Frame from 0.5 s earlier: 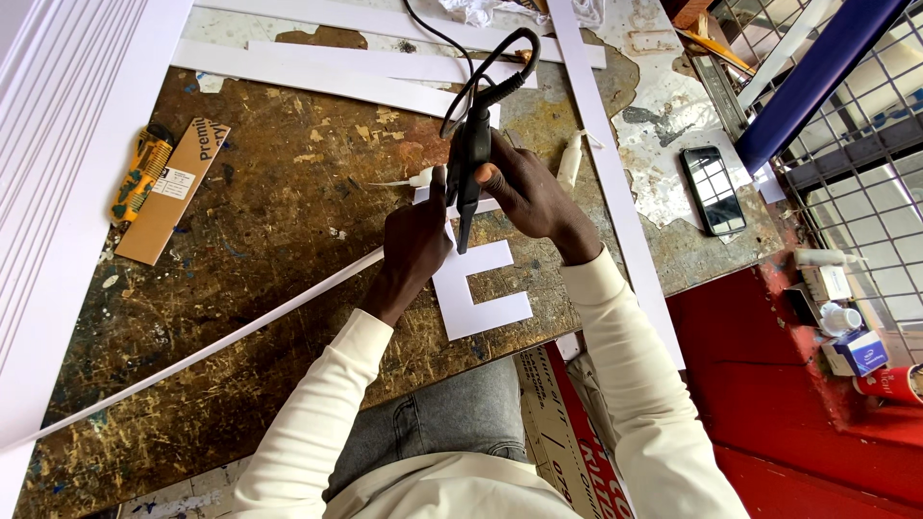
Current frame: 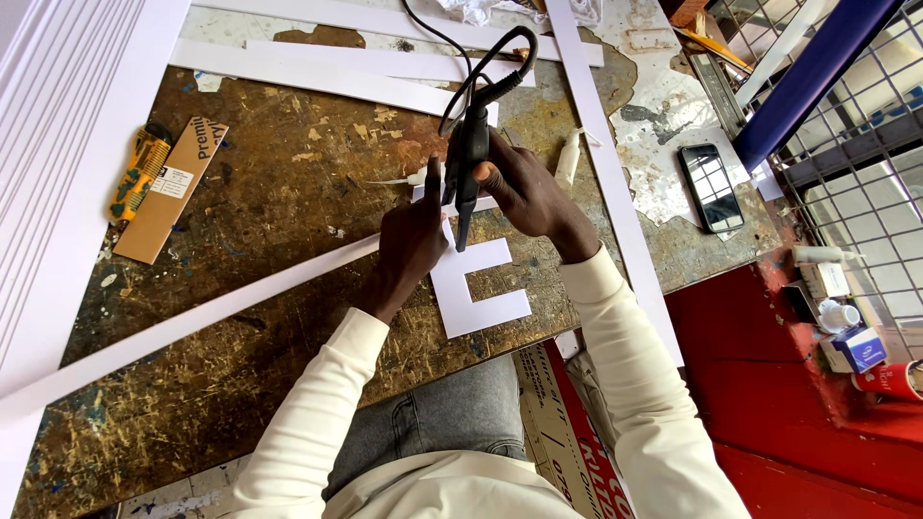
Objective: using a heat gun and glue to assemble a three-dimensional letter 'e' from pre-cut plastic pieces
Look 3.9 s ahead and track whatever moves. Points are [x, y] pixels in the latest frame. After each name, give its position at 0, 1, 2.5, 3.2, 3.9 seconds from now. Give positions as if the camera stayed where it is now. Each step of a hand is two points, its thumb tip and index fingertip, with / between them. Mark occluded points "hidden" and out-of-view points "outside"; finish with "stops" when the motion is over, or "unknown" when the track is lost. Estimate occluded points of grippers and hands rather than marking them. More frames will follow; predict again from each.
black corded heating tongs: [467, 156] [471, 158] [476, 161] [474, 162] [563, 67]
long bendy white plastic strip: [242, 298] [246, 333] [246, 342] [245, 349] [255, 346]
left hand: [440, 220]/[436, 158] [438, 223]/[434, 166] [438, 216]/[434, 218] stops
right hand: [479, 161]/[460, 152] [485, 159]/[469, 164] [485, 162]/[468, 163] [482, 166]/[468, 169] [591, 50]/[552, 33]

